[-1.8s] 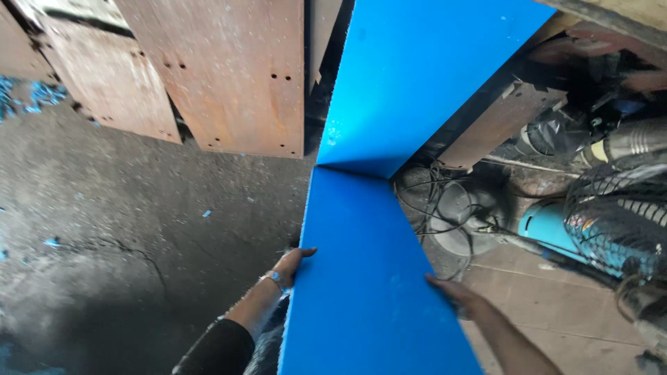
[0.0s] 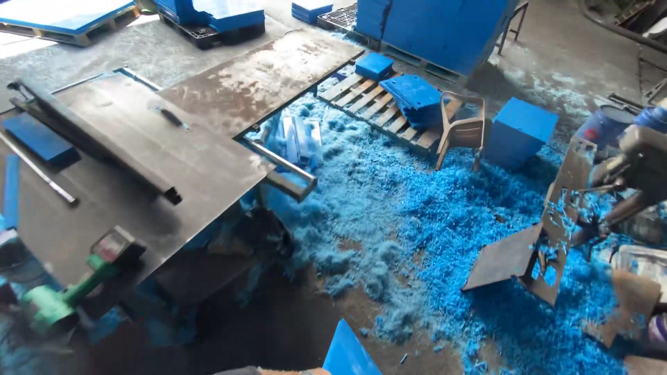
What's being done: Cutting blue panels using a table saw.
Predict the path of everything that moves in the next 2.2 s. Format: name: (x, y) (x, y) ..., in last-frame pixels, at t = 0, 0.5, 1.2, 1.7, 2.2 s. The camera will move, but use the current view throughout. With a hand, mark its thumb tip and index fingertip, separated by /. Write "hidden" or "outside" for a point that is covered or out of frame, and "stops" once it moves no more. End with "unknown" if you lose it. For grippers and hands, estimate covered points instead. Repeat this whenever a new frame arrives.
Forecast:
long blue plastic panel: hidden (351, 217) (358, 42) (338, 36) (303, 19)

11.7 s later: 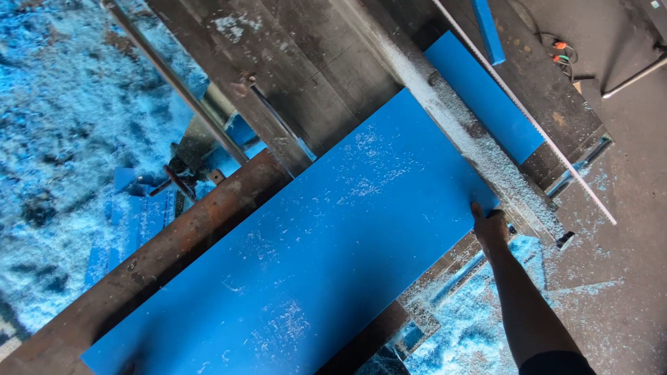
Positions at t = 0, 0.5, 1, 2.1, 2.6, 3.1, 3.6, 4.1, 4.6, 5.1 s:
long blue plastic panel: (297, 255) (307, 255) (285, 270) (285, 263) (277, 263) (275, 261) (274, 257) (270, 253) (253, 250) (258, 239)
rusty metal sliding saw table: (135, 281) (135, 281) (135, 281) (135, 281) (135, 281) (135, 281) (135, 281) (62, 310) (77, 294) (39, 311)
right hand: (473, 204)/(488, 218) (464, 223)/(469, 191) (441, 247)/(436, 211) (435, 240)/(432, 202) (429, 237)/(429, 201) (427, 232)/(425, 195) (424, 225)/(419, 190) (426, 220)/(419, 184) (416, 216)/(410, 178) (409, 204)/(402, 169)

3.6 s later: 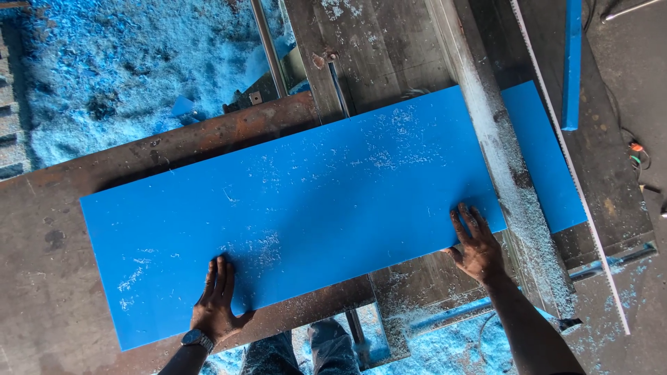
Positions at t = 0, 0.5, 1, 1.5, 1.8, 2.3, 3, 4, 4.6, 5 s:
long blue plastic panel: (294, 216) (293, 210) (279, 200) (288, 192) (281, 190) (278, 184) (276, 172) (264, 156) (263, 150) (205, 161)
rusty metal sliding saw table: (115, 172) (119, 165) (125, 158) (100, 156) (93, 153) (100, 146) (97, 133) (65, 122) (73, 116) (68, 111)
left hand: (252, 309)/(229, 262) (252, 303)/(229, 256) (249, 295)/(225, 251) (245, 291)/(218, 244) (241, 289)/(213, 242) (240, 282)/(213, 235) (235, 270)/(206, 223) (227, 258)/(193, 211) (227, 250)/(194, 204) (229, 242)/(194, 195)
right hand: (443, 248)/(453, 212) (446, 244)/(455, 207) (439, 236)/(450, 198) (437, 222)/(446, 186) (432, 217)/(441, 180) (432, 209)/(441, 171) (425, 201)/(435, 159) (419, 182)/(428, 139) (420, 180)/(431, 137) (416, 159)/(425, 113)

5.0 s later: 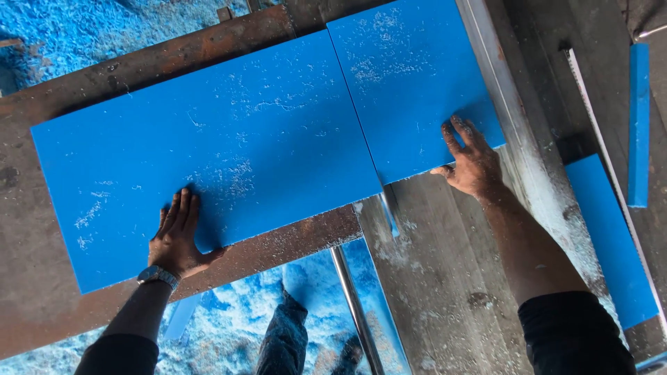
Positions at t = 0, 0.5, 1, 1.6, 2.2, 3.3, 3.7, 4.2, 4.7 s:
long blue plastic panel: (208, 161) (221, 163) (230, 161) (240, 140) (263, 172) (187, 184) (229, 196) (264, 187) (264, 187)
small blue panel piece: (415, 89) (396, 24) outside outside outside outside outside outside outside
rusty metal sliding saw table: (68, 99) (37, 85) outside stops
left hand: (227, 249)/(193, 197) (219, 238)/(183, 189) (220, 230)/(184, 188) (222, 228)/(188, 183) (125, 120)/(95, 93) (44, 133)/(9, 111) (220, 33)/(214, 20) outside outside
right hand: (433, 174)/(446, 126) (422, 109)/(421, 66) (270, 247)/(274, 246) (221, 248)/(236, 241) (211, 233)/(240, 241) (198, 132)/(220, 120) (210, 139)/(230, 115) (233, 3)/outside unknown

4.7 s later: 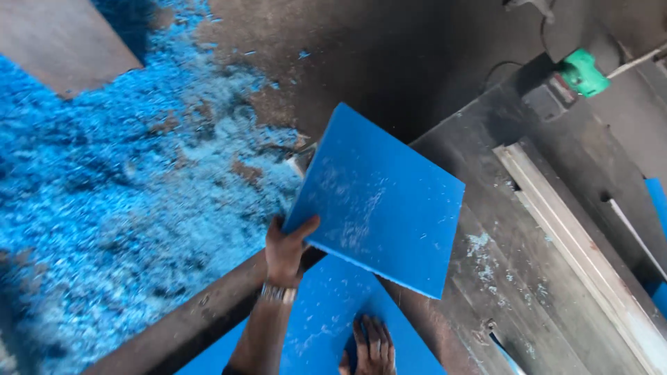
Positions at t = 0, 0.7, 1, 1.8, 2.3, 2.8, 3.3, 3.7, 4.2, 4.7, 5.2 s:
long blue plastic panel: (328, 328) (328, 328) (328, 328) (290, 327) (267, 350) (262, 367) outside outside outside outside outside
small blue panel piece: (375, 200) outside outside outside outside outside outside outside hidden hidden hidden
rusty metal sliding saw table: (177, 333) (177, 333) (177, 333) outside outside outside outside outside outside outside outside
left hand: (316, 223)/(304, 218) outside outside outside outside outside outside outside outside outside outside

